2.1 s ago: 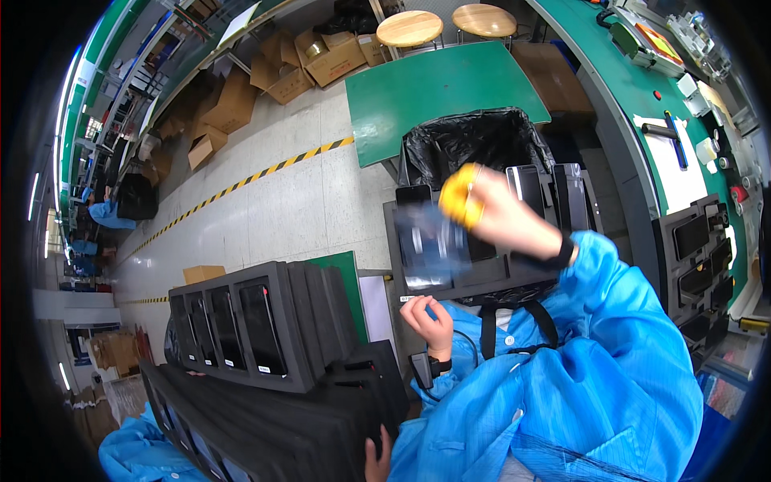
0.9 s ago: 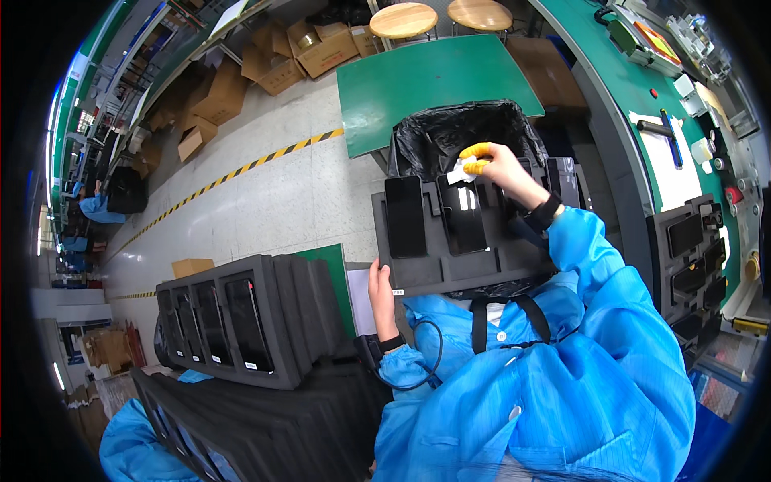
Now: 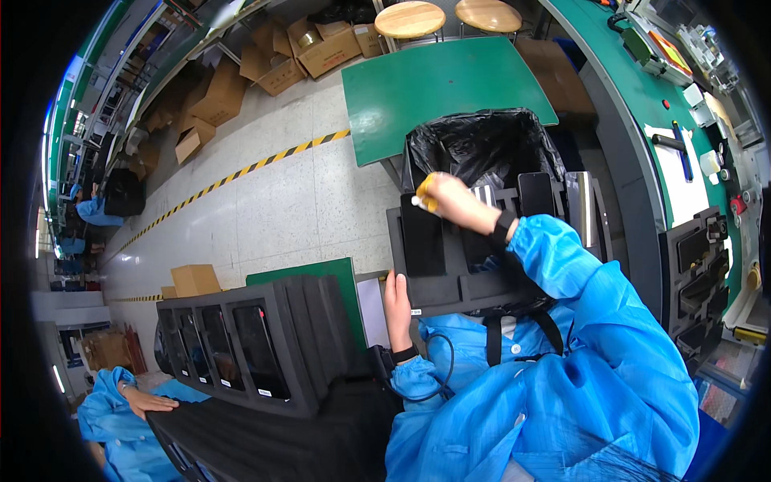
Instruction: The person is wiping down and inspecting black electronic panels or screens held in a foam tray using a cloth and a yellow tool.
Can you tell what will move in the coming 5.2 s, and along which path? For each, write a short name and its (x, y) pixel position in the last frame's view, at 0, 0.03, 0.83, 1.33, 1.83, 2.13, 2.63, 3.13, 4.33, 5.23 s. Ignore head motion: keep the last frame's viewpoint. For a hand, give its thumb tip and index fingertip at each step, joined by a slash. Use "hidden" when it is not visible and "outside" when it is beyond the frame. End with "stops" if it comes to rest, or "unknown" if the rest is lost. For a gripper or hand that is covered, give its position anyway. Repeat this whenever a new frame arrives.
small white wiping cloth: (417, 201) (419, 192) (480, 205) (467, 181) (473, 227) (484, 161) (481, 177) (508, 134) (607, 208) (597, 185)
black foam tray with four screens: (496, 247) (496, 248) (504, 245) (502, 245) (502, 244) (501, 242) (502, 244) (502, 243) (506, 242) (510, 236)
left hand: (397, 277)/(394, 270) (397, 277)/(393, 270) (391, 278)/(385, 271) (393, 280)/(387, 273) (393, 280)/(385, 274) (393, 279)/(385, 274) (392, 280)/(385, 274) (395, 280)/(387, 275) (385, 291)/(376, 288) (391, 292)/(381, 287)
right hand: (424, 198)/(424, 191) (426, 192)/(425, 186) (489, 212)/(484, 202) (483, 189)/(477, 180) (486, 235)/(481, 231) (489, 171)/(489, 164) (492, 187)/(487, 178) (515, 141)/(513, 130) (613, 211)/(614, 204) (600, 185)/(600, 179)

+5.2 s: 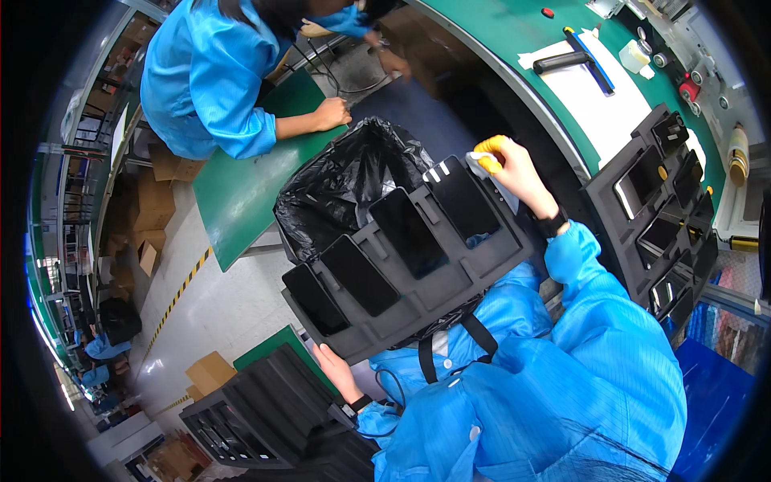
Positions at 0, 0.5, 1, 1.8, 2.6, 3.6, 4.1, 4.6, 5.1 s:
small white wiping cloth: (479, 161) (493, 208) (484, 247) (487, 201) (440, 274) (398, 304) (375, 303) (388, 274) (382, 322)
right hand: (483, 161)/(481, 153) (499, 208)/(497, 199) (498, 255)/(493, 248) (495, 205)/(492, 195) (447, 275)/(445, 269) (408, 301)/(404, 296) (389, 302)/(384, 300) (391, 277)/(392, 267) (390, 319)/(384, 316)

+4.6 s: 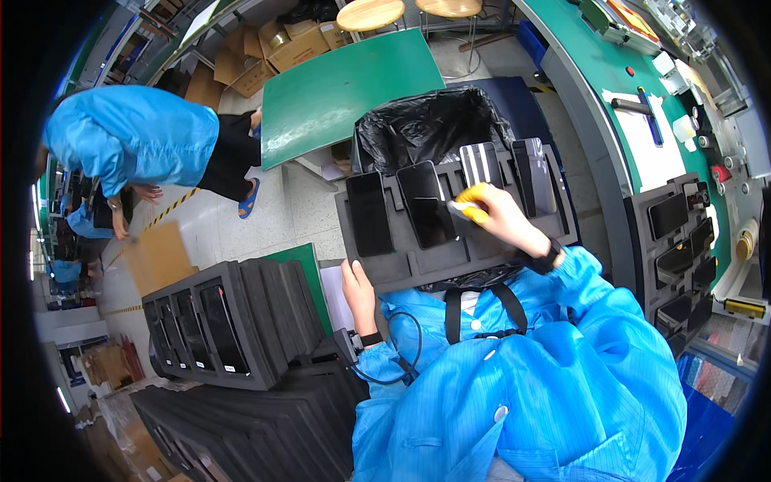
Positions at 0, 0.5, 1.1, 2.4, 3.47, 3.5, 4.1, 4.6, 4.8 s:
small white wiping cloth: (460, 208) (425, 261) (417, 171) (555, 208) (528, 121) stops
black foam tray with four screens: (455, 216) (456, 216) (456, 213) (467, 214) (437, 122) stops
left hand: (355, 263)/(352, 257) (356, 263)/(353, 257) (357, 264)/(355, 258) (357, 276)/(337, 260) (344, 183)/(339, 171) stops
right hand: (463, 212)/(465, 204) (434, 261)/(429, 255) (419, 164)/(419, 159) (558, 208)/(555, 198) (530, 119)/(529, 114) (530, 119)/(529, 114) stops

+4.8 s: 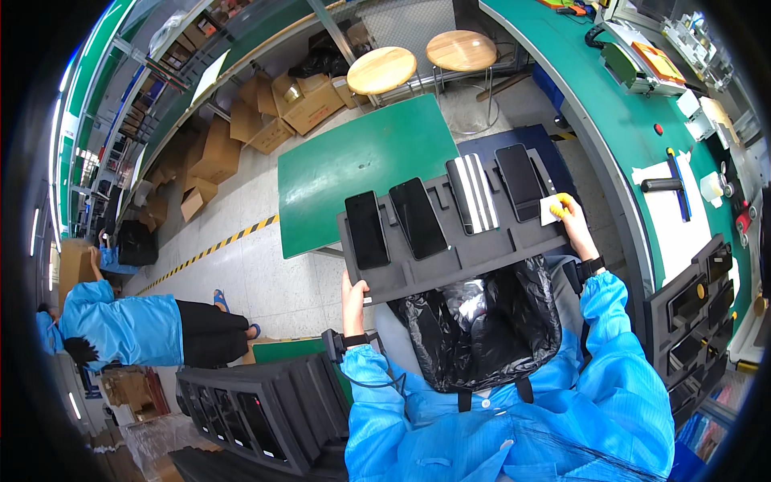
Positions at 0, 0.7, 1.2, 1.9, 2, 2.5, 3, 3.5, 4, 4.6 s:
small white wiping cloth: (549, 210) (481, 216) (430, 216) (431, 253) (432, 264) (432, 273) (467, 296) (478, 316) (439, 228) (435, 194)
left hand: (365, 286)/(360, 266) (365, 288)/(357, 268) (368, 288)/(362, 268) (368, 288)/(364, 269) (368, 287)/(362, 268) (370, 285)/(363, 268) (370, 285)/(358, 272) (405, 311)/(393, 302) (367, 284)/(353, 276) (368, 290)/(355, 278)
right hand: (551, 209)/(551, 202) (486, 209)/(487, 204) (437, 214)/(432, 208) (434, 247)/(426, 244) (434, 260)/(427, 256) (441, 271)/(436, 268) (469, 293)/(467, 286) (484, 313)/(481, 305) (438, 225)/(431, 221) (443, 197)/(438, 188)

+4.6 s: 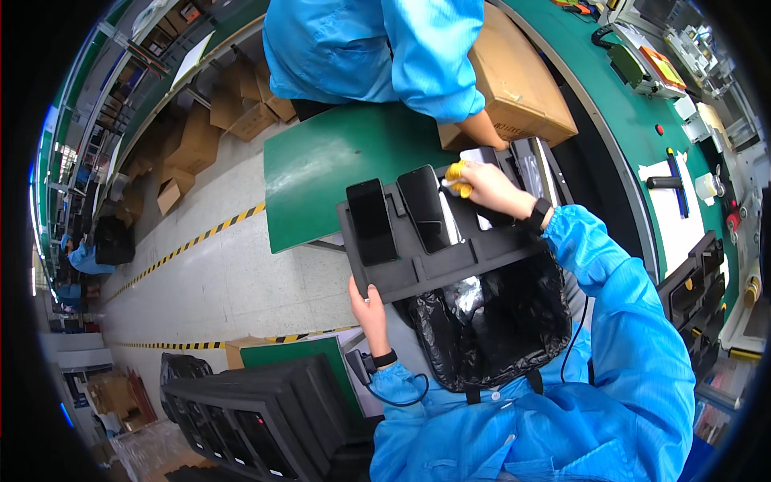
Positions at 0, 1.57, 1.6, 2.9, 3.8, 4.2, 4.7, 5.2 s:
small white wiping cloth: (448, 184) (444, 208) (441, 203) (554, 297) (529, 367) (517, 386) (518, 382) (495, 393)
black foam tray with four screens: (455, 214) (453, 224) (453, 223) (448, 216) (469, 222) stops
left hand: (371, 287)/(355, 274) (370, 293)/(354, 279) (370, 293)/(354, 279) (359, 287)/(344, 277) (532, 376)/(531, 378) (494, 379)/(491, 372) (512, 400)/(491, 370) (485, 406)/(486, 394)
right hand: (456, 187)/(452, 178) (455, 199)/(447, 196) (456, 202)/(448, 200) (571, 299)/(563, 283) (539, 367)/(530, 359) (537, 373)/(527, 370) (528, 371)/(522, 361) (498, 394)/(493, 381)

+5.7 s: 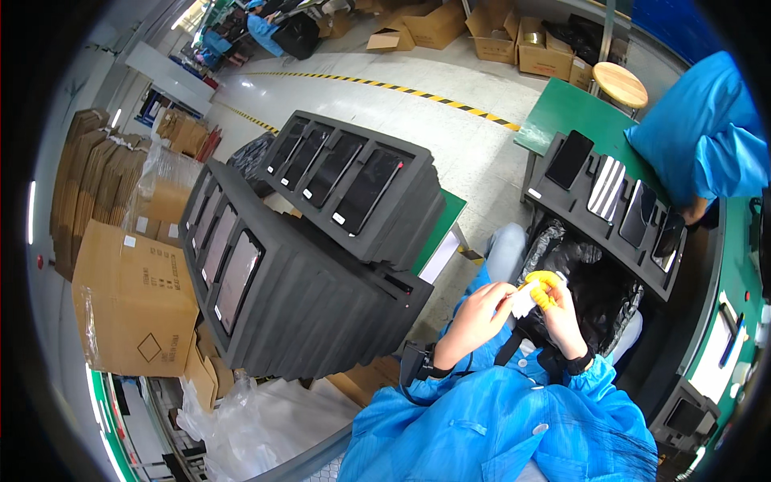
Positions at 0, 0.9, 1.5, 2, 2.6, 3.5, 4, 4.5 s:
small white wiping cloth: (523, 300) (462, 185) (445, 188) (478, 202) (469, 222) (478, 216) (490, 189) hidden
black foam tray with four labeled screens: (339, 172) (339, 175) (337, 174) (354, 178) (361, 176) (367, 174) (369, 173) (396, 194)
left hand: (511, 300)/(514, 294) (404, 258)/(383, 248) (404, 256)/(391, 250) (441, 283)/(420, 264) (402, 256)/(411, 243) (405, 256)/(413, 243) (401, 253)/(411, 237) (471, 294)/(471, 286)
right hand: (532, 291)/(529, 282) (457, 157)/(449, 170) (439, 155)/(436, 178) (479, 168)/(468, 189) (471, 190)/(462, 208) (479, 183)/(464, 197) (479, 164)/(474, 176) (538, 216)/(531, 209)

